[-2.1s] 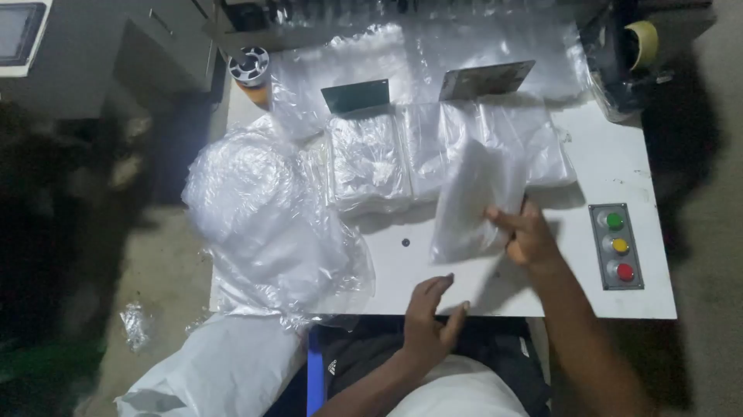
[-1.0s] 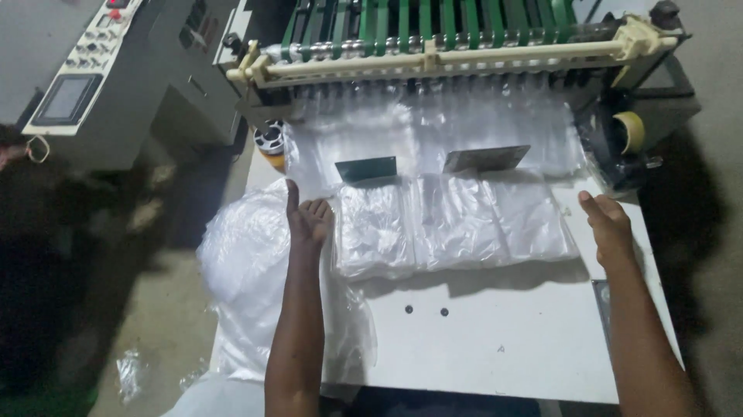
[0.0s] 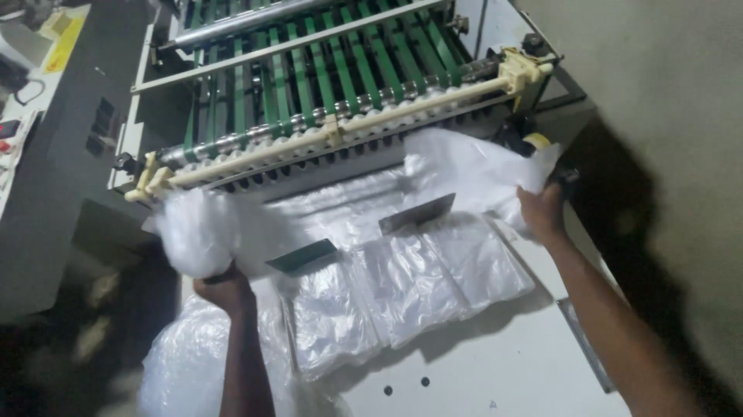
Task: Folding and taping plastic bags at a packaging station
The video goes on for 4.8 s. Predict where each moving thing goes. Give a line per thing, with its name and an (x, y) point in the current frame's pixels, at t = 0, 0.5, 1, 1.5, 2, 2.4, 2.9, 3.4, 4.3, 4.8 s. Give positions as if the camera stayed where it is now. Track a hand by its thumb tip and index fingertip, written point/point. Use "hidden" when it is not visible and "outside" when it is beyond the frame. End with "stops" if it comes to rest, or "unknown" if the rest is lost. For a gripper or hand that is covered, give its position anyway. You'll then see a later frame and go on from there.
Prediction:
bundle of clear plastic bags: (207, 234) (242, 413) (423, 353) outside outside outside outside (529, 373) outside outside
bundle of clear plastic bags: (482, 171) (552, 263) (548, 275) stops
left hand: (237, 253)/(210, 257) outside/(243, 374) outside/(400, 396) outside (361, 415)/(343, 402) outside outside outside outside outside
right hand: (520, 193)/(532, 188) (539, 354)/(526, 283) (468, 386)/(465, 344) outside/(503, 381) outside/(427, 395) outside/(440, 416) outside/(454, 407) (542, 378)/(550, 371) outside outside/(456, 399)

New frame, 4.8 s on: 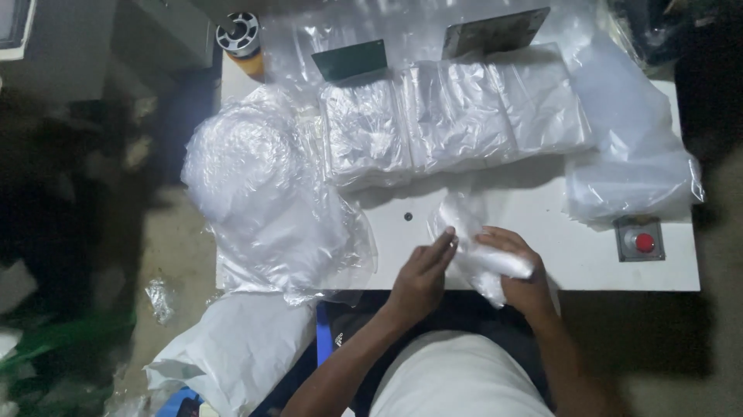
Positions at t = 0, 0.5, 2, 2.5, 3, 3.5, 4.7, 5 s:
bundle of clear plastic bags: (488, 255) (451, 228) (458, 237) (438, 237) stops
bundle of clear plastic bags: (630, 137) (630, 137) (630, 137) (619, 152) (625, 222) (464, 371) (437, 261) (433, 240)
single clear wrapper bag: (467, 232) (449, 227) (470, 236) (453, 237) stops
left hand: (438, 262)/(455, 247) (495, 292)/(492, 288) (412, 243)/(409, 216) (395, 262)/(396, 247) (565, 276)/(520, 161) (422, 349)/(438, 358) (408, 261)/(408, 255) (422, 239)/(415, 210)
right hand: (482, 264)/(480, 238) (486, 224)/(473, 223) (503, 242)/(488, 225) (610, 121)/(635, 107) (632, 299)/(661, 256) (511, 405)/(447, 328) (457, 279)/(447, 252) (427, 241)/(434, 211)

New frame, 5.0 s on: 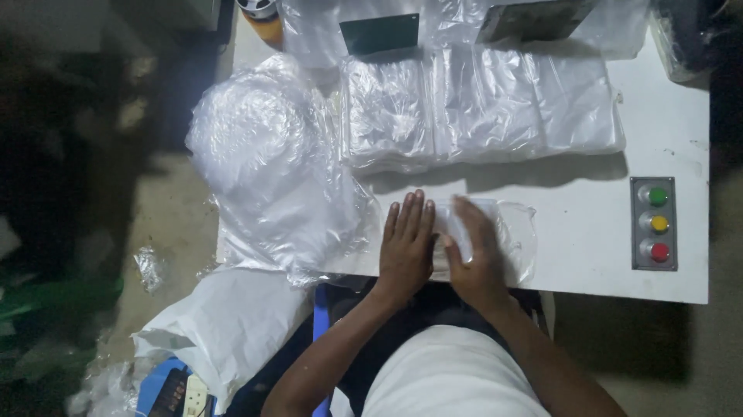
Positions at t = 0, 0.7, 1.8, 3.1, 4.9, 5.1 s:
bundle of clear plastic bags: (453, 241) (456, 245) (473, 278) (503, 258) (468, 247) (489, 227)
bundle of clear plastic bags: (453, 235) (458, 240) (481, 269) (504, 258) (471, 247) (492, 227)
single clear wrapper bag: hidden hidden (318, 230) (506, 241) (471, 249) (491, 226)
left hand: (437, 232)/(434, 202) (440, 239)/(417, 201) (286, 221)/(287, 227) (450, 249)/(431, 219) (529, 318)/(542, 301) (491, 286)/(484, 246)
right hand: (444, 235)/(455, 205) (494, 241)/(495, 244) (483, 262)/(470, 245) (519, 306)/(512, 274) (482, 266)/(476, 237) (550, 201)/(556, 185)

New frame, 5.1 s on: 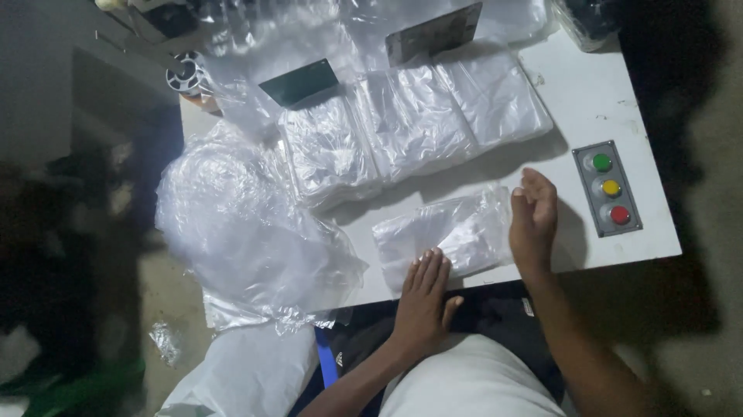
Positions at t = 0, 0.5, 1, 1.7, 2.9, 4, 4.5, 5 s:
bundle of clear plastic bags: (441, 237) (441, 231) (453, 276) (460, 291) (391, 221) (375, 230) (320, 148) (322, 150)
bundle of clear plastic bags: (441, 237) (441, 231) (453, 276) (460, 291) (391, 221) (375, 230) (320, 148) (322, 150)
single clear wrapper bag: (447, 235) (448, 229) (453, 273) (460, 288) (391, 221) (375, 230) (320, 148) (322, 150)
left hand: (460, 293)/(446, 255) (428, 246)/(431, 214) (433, 259)/(430, 238) (446, 257)/(435, 257) (416, 246)/(413, 245) (356, 226)/(344, 217) (346, 143)/(319, 114) (263, 141)/(260, 145)
right hand: (500, 196)/(503, 179) (421, 230)/(438, 191) (455, 247)/(453, 231) (453, 255)/(462, 250) (598, 65)/(602, 71) (414, 194)/(413, 165) (372, 132)/(368, 108) (479, 86)/(481, 69)

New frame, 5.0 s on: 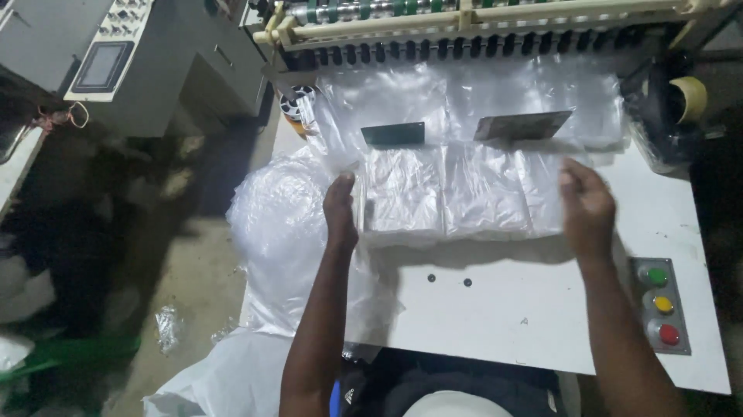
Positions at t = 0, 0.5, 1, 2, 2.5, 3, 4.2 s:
bundle of clear plastic bags: (381, 102) (381, 102) (381, 102) (382, 104) (250, 141) (455, 328) (485, 295)
bundle of clear plastic bags: (532, 98) (532, 98) (532, 98) (534, 104) (651, 184) (648, 236) (648, 236)
left hand: (354, 173)/(343, 175) (319, 138)/(344, 161) (310, 126)/(324, 153) (361, 101)/(344, 116) (266, 183)/(233, 180) (447, 272)/(437, 256) (449, 286)/(418, 274)
right hand: (562, 178)/(565, 164) (625, 232)/(622, 230) (638, 174)/(653, 181) (568, 121)/(586, 115) (650, 241)/(627, 220) (513, 299)/(502, 286) (486, 324)/(478, 300)

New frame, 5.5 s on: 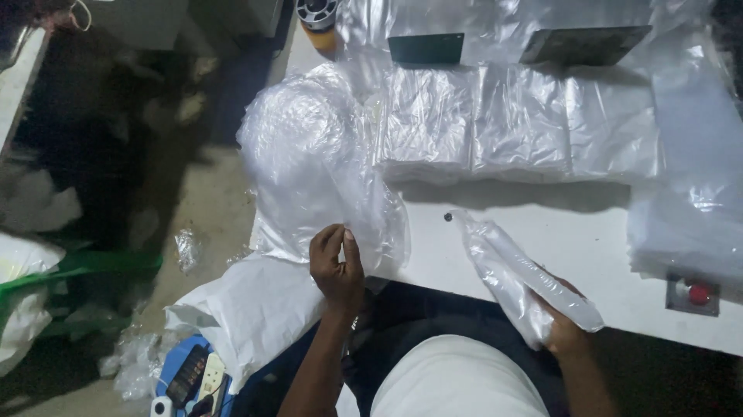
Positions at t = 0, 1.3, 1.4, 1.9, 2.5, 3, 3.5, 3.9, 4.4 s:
bundle of clear plastic bags: (522, 278) (541, 279) (524, 286) (538, 245) (494, 238) (485, 252) (487, 243) (497, 247) (497, 247)
bundle of clear plastic bags: (697, 174) (697, 174) (697, 174) (697, 174) (697, 174) (697, 174) (697, 174) (716, 185) outside
single clear wrapper bag: (360, 226) (466, 238) (477, 256) (533, 238) (496, 238) (494, 255) (493, 243) (506, 251) (506, 251)
left hand: (348, 232)/(351, 225) (472, 248)/(475, 232) (472, 252)/(482, 234) (517, 278)/(518, 274) (524, 316)/(531, 303) (489, 257)/(480, 216) (456, 242)/(456, 210) (440, 257)/(444, 234) (507, 268)/(490, 230)
right hand: (541, 312)/(533, 274) (532, 285)/(533, 262) (533, 292)/(530, 272) (539, 262)/(554, 248) (535, 229)/(523, 221) (601, 239)/(578, 224) (471, 252)/(496, 208) (742, 157)/outside outside

